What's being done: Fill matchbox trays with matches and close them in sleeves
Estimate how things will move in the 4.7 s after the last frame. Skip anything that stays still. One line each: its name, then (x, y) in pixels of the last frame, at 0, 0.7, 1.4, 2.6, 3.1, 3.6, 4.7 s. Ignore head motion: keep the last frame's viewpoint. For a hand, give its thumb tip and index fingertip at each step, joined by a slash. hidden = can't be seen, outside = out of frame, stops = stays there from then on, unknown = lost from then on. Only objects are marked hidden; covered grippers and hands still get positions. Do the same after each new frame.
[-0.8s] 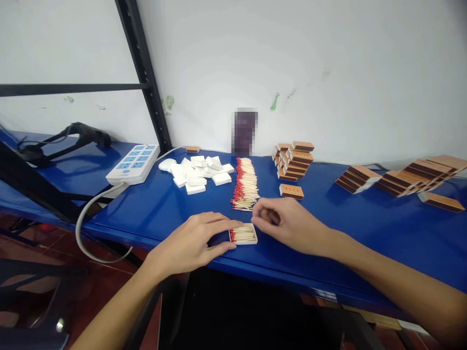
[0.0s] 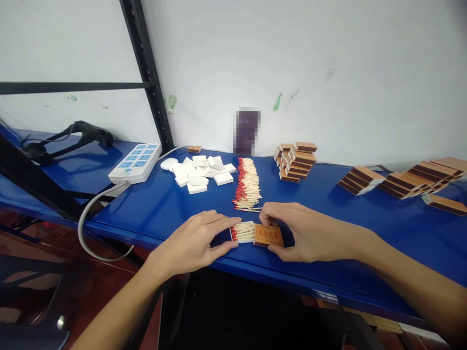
white matchbox tray: (243, 232) (241, 233) (238, 228) (235, 229) (232, 231) hidden hidden
orange matchbox sleeve: (269, 235) (259, 233) (255, 230) (251, 230) (248, 231) (244, 231) (373, 167)
left hand: (236, 244)/(244, 222) (237, 244)/(244, 220) (235, 237)/(239, 234) (236, 238)/(240, 223) (236, 240)/(239, 223) (241, 246)/(231, 242) (235, 234)/(233, 233)
right hand: (275, 248)/(276, 234) (263, 245)/(263, 233) (257, 243)/(258, 230) (254, 244)/(251, 228) (250, 245)/(247, 232) (248, 244)/(245, 233) (362, 164)/(376, 168)

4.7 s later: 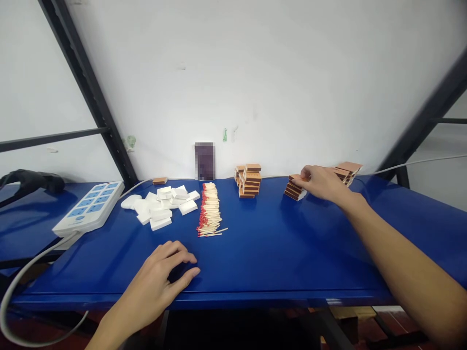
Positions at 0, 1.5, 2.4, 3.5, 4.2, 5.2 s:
orange matchbox sleeve: hidden (251, 177) (237, 222) hidden (235, 221) (235, 221)
white matchbox tray: hidden hidden (159, 223) (200, 265) (200, 265) (207, 268)
white matchbox tray: hidden hidden (167, 216) (157, 233) stops
left hand: (196, 267)/(197, 266) (195, 270)/(197, 269) (161, 224)/(165, 217) (182, 241)/(186, 248) (190, 249)/(193, 255) (206, 287)/(198, 261)
right hand: (293, 179)/(303, 181) (254, 188)/(249, 176) (241, 227)/(240, 224) (224, 238)/(224, 241) (230, 241)/(233, 248) (215, 242)/(222, 248)

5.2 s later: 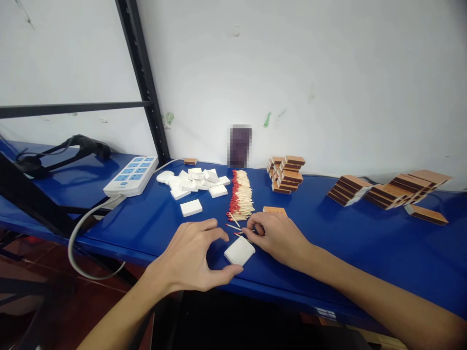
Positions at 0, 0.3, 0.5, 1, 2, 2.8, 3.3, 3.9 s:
white matchbox tray: (239, 252) (239, 250) (232, 244) (231, 242) (239, 252) (239, 252) (239, 249) (241, 256)
left hand: (238, 270)/(228, 243) (237, 264)/(231, 246) (226, 256)/(227, 239) (224, 254)/(229, 234) (234, 268)/(233, 241) (216, 245)/(221, 251) (234, 265)/(226, 242) (234, 269)/(227, 249)
right hand: (246, 229)/(252, 236) (244, 229)/(252, 237) (246, 235)/(250, 238) (251, 236)/(256, 242) (255, 227)/(253, 230) (256, 227)/(257, 234) (254, 233)/(257, 242) (257, 234)/(260, 243)

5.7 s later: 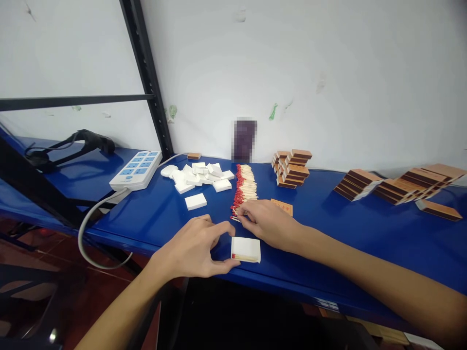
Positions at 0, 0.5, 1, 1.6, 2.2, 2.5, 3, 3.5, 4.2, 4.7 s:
white matchbox tray: (246, 250) (246, 250) (244, 241) (245, 247) (246, 247) (247, 249) (249, 259) (249, 258) (246, 259) (242, 240)
red-tipped match: (253, 224) (250, 226) (248, 233) hidden hidden hidden hidden hidden hidden hidden
red-tipped match: (240, 221) (240, 221) (240, 221) (240, 221) (240, 221) (240, 221) (240, 221) (240, 221) (243, 235) (241, 241)
left hand: (237, 263)/(231, 241) (236, 264)/(231, 242) (236, 254)/(231, 236) (236, 259)/(232, 240) (238, 259)/(232, 241) (240, 261)/(235, 241) (240, 271)/(240, 246) (240, 272)/(235, 248) (235, 270)/(231, 250) (236, 252)/(230, 238)
right hand: (240, 217)/(242, 222) (256, 227)/(260, 234) (258, 238)/(259, 239) (249, 219)/(248, 223) (248, 217)/(248, 221) (248, 215)/(244, 217) (252, 219)/(253, 224) (252, 216)/(253, 222) (246, 232)/(255, 238) (244, 241)/(248, 243)

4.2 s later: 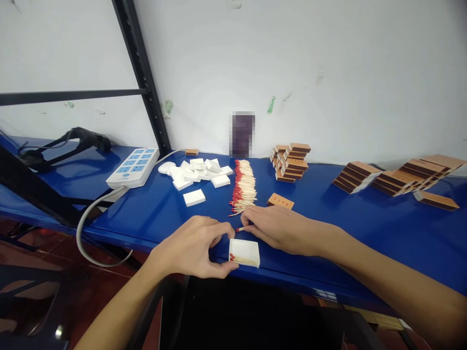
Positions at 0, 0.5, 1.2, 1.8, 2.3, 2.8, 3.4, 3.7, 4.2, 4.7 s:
white matchbox tray: (244, 253) (241, 234) (243, 238) (240, 233) (240, 231) (243, 238) (237, 226) (237, 224) (242, 235) (242, 236)
red-tipped match: hidden hidden (241, 221) (240, 227) (238, 233) hidden hidden hidden hidden hidden
red-tipped match: hidden hidden hidden hidden hidden (240, 211) (242, 212) (236, 226) hidden hidden
left hand: (233, 264)/(229, 245) (235, 247)/(228, 233) (238, 251)/(231, 235) (236, 245)/(229, 230) (235, 241)/(230, 225) (238, 249)/(233, 233) (234, 237)/(228, 223) (232, 233)/(230, 220) (237, 246)/(233, 231) (238, 247)/(234, 232)
right hand: (244, 227)/(253, 232) (242, 236)/(246, 237) (250, 217)/(253, 221) (253, 212)/(257, 217) (245, 228)/(249, 231) (251, 210)/(246, 214) (252, 211)/(254, 219) (244, 223)/(249, 232) (256, 206)/(257, 209) (261, 207)/(251, 203)

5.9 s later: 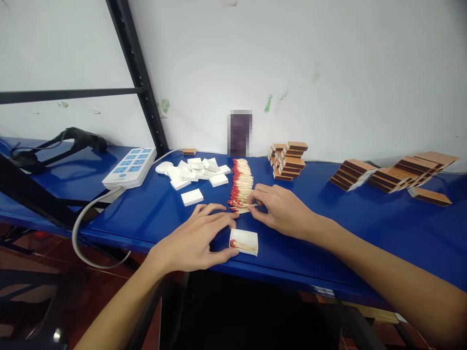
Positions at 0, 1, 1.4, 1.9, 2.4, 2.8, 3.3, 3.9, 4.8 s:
white matchbox tray: (244, 242) (243, 241) (242, 240) (242, 238) (243, 239) (241, 237) (243, 252) (243, 249) (240, 234)
red-tipped match: hidden hidden (242, 221) (243, 221) (244, 227) (239, 237) hidden hidden hidden
left hand: (237, 252)/(235, 235) (237, 253)/(233, 235) (237, 254)/(232, 233) (237, 251)/(232, 233) (237, 254)/(233, 233) (236, 248)/(229, 232) (234, 263)/(231, 242) (236, 261)/(233, 240) (235, 245)/(226, 231)
right hand: (252, 206)/(253, 208) (246, 213)/(256, 219) (247, 214)/(251, 218) (246, 215)/(250, 220) (245, 219)/(252, 224) (246, 241)/(251, 240) (243, 226)/(247, 226) (254, 222)/(259, 227) (247, 220)/(251, 222)

